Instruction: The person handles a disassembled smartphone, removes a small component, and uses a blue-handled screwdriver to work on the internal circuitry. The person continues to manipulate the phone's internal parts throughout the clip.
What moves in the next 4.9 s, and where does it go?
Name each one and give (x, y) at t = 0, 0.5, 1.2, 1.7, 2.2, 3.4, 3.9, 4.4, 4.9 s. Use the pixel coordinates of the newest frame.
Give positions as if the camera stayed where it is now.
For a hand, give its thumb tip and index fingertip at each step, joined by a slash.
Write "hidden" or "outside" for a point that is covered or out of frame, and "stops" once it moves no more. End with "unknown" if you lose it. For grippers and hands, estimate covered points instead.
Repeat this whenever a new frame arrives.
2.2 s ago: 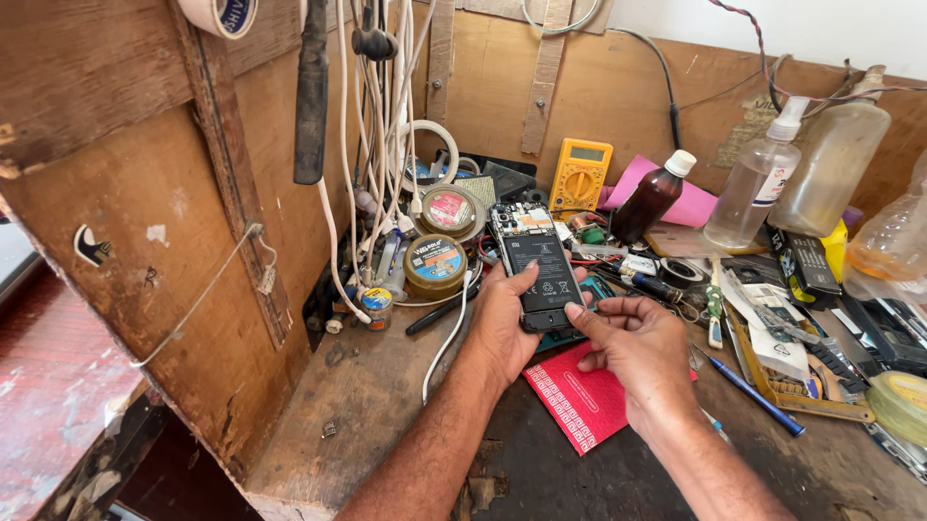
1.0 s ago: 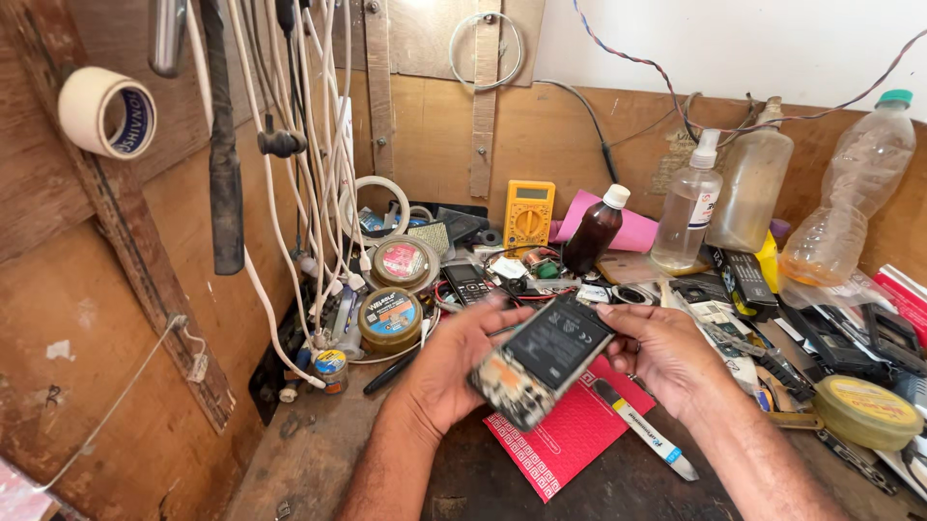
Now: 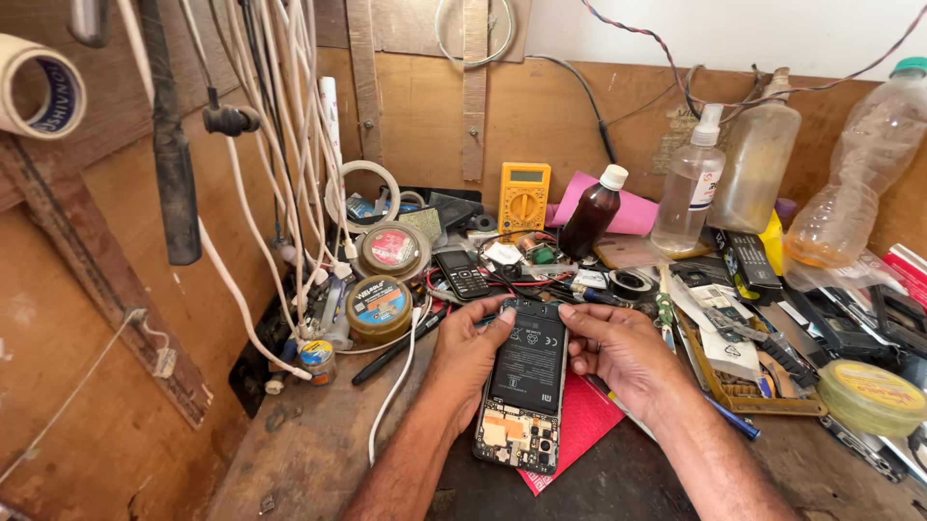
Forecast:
disassembled smartphone: (523, 385) (520, 387) (520, 388) (511, 394) (512, 395) (453, 374) (452, 375) (454, 376) (489, 417)
left hand: (512, 313)/(515, 300) (508, 314)/(519, 306) (508, 314)/(519, 308) (505, 307)/(510, 313) (507, 307)/(514, 312) (446, 302)/(455, 296) (441, 301)/(451, 297) (445, 305)/(453, 302) (502, 338)/(512, 339)
right hand: (567, 313)/(561, 321) (568, 311)/(561, 321) (557, 316)/(556, 329) (549, 315)/(549, 326) (551, 317)/(554, 330) (522, 345)/(527, 339) (501, 348)/(510, 338) (508, 344)/(511, 339) (545, 301)/(540, 303)

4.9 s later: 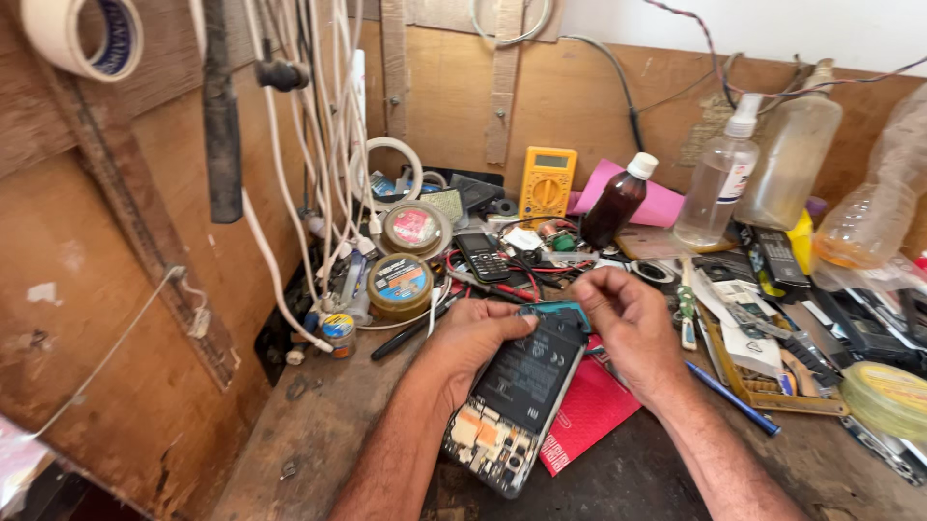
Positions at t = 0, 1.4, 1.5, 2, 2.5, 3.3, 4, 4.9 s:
right hand: (580, 289)/(573, 292) (542, 317)/(540, 313) (545, 313)/(540, 310) (540, 319)/(541, 314) stops

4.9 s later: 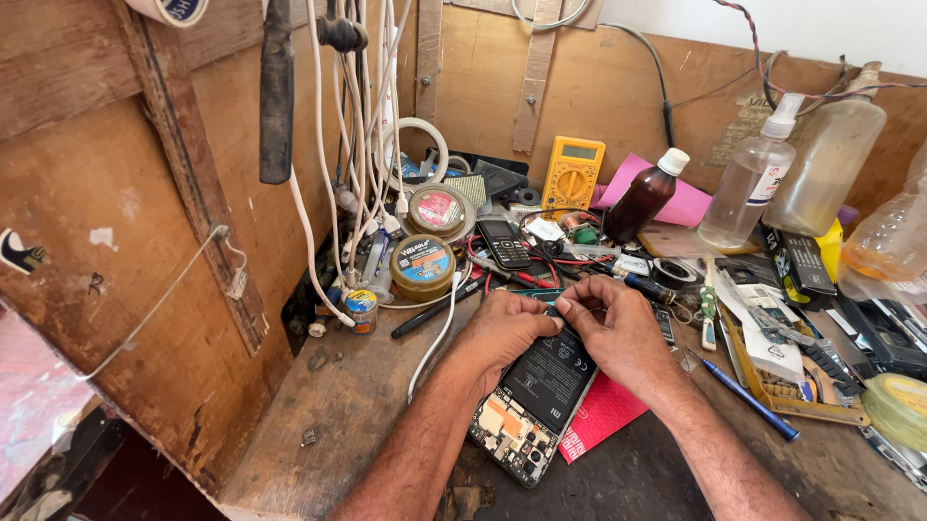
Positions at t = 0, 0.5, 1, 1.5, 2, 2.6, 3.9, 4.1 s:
blue-handled screwdriver: (743, 395) (743, 395) (743, 395) (747, 388) (756, 299) (684, 251) (643, 285) (642, 287)
right hand: (563, 306)/(567, 306) (564, 303)/(564, 303) (605, 286)/(602, 288) (737, 408)/(766, 410) (758, 323)/(762, 329) (658, 256)/(671, 243) (607, 291)/(645, 241) (608, 291)/(646, 242)

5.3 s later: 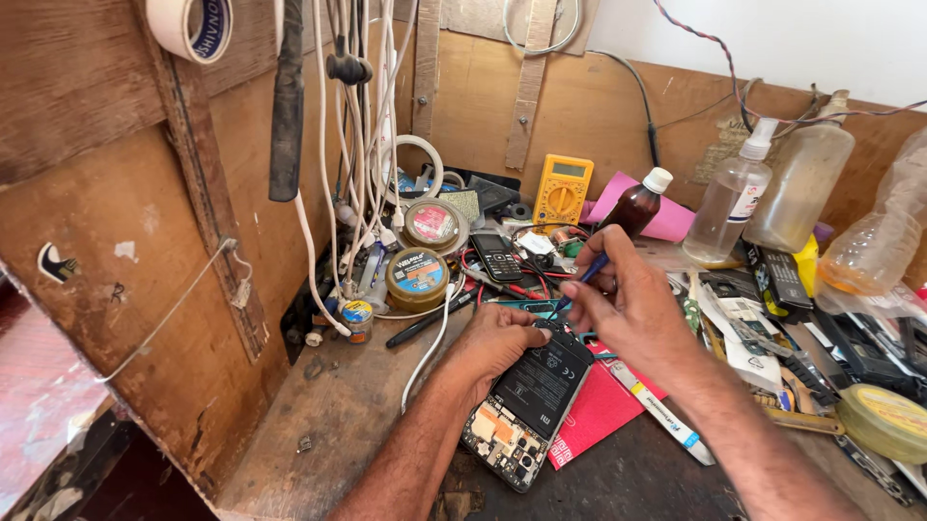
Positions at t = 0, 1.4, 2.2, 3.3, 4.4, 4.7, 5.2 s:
disassembled smartphone: (529, 404) (532, 407) (532, 408) (511, 370) (497, 365) (497, 364) (501, 371)
blue-handled screwdriver: (584, 281) (592, 282) (586, 280) (672, 290) (579, 321) (574, 322) (592, 313)
left hand: (550, 337)/(556, 336) (551, 340)/(557, 339) (553, 339)/(563, 337) (528, 303)/(529, 295) (506, 304)/(510, 295) stops
right hand: (565, 286)/(580, 269) (566, 294)/(586, 267) (566, 291)/(588, 268) (686, 275)/(700, 261) (564, 335)/(577, 323) (564, 331)/(572, 317) (575, 316)/(587, 312)

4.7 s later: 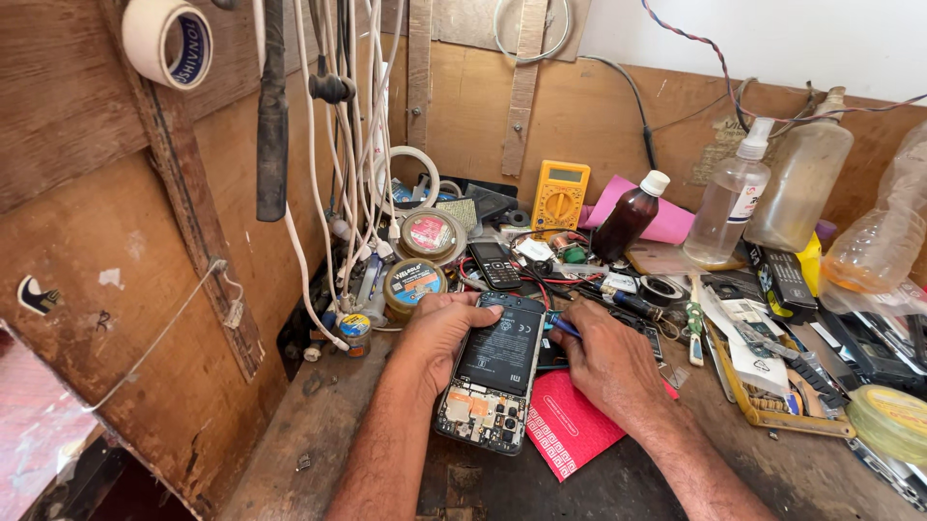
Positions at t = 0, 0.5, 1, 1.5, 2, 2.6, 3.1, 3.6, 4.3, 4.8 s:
disassembled smartphone: (491, 372) (495, 379) (511, 406) stops
blue-handled screwdriver: (566, 327) (584, 317) (574, 323) (567, 334) (571, 332) (569, 336) (567, 335) (630, 298) (592, 314) (591, 316)
left hand: (498, 311)/(501, 301) (502, 316)/(500, 303) (535, 347)/(539, 331) stops
right hand: (557, 336)/(564, 322) (566, 321)/(578, 317) (555, 330)/(565, 324) (546, 342)/(558, 333) (548, 333)/(559, 332) (545, 339)/(559, 340) (543, 342)/(559, 342) (607, 303)/(600, 291) (595, 313)/(620, 279) (594, 312)/(618, 281)

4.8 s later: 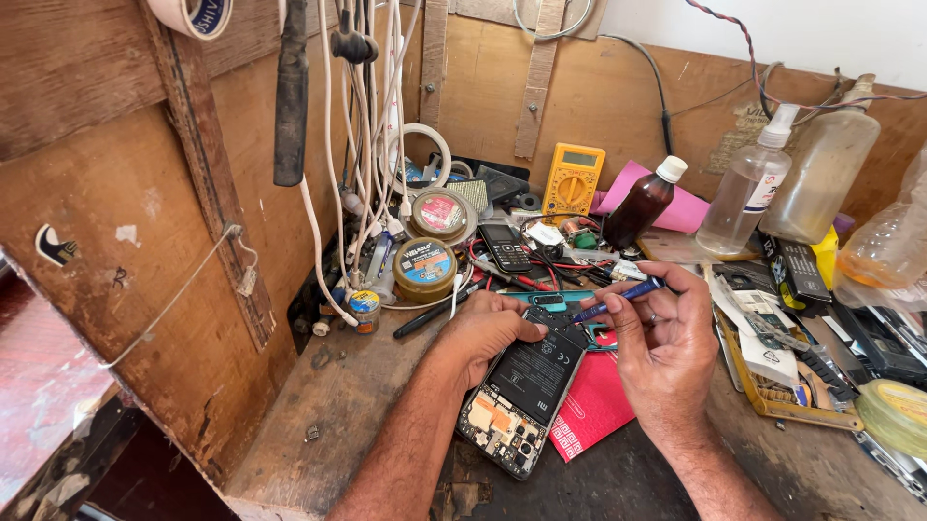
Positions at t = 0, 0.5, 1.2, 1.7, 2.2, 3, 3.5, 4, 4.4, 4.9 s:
disassembled smartphone: (523, 392) (523, 392) (522, 392) (524, 393) (523, 393) (524, 395) (525, 381) (490, 347) (492, 354) (498, 356)
blue-handled screwdriver: (611, 302) (602, 291) (602, 287) (600, 292) (602, 287) (612, 290) (667, 289) (610, 292) (603, 314) (591, 314)
left hand: (542, 332)/(547, 319) (543, 333)/(551, 323) (540, 336)/(548, 324) (543, 335)/(552, 325) (543, 334)/(550, 321) (545, 336)/(551, 323) (542, 318)/(550, 308) (498, 286)/(500, 277) (502, 294)/(498, 285) (504, 297)/(492, 283)
right hand: (615, 298)/(641, 268) (587, 288)/(600, 263) (576, 296)/(601, 277) (575, 301)/(591, 275) (573, 296)/(602, 276) (584, 296)/(612, 279) (670, 279)/(707, 253) (596, 300)/(597, 301) (576, 317)/(586, 292) (567, 326)/(575, 309)

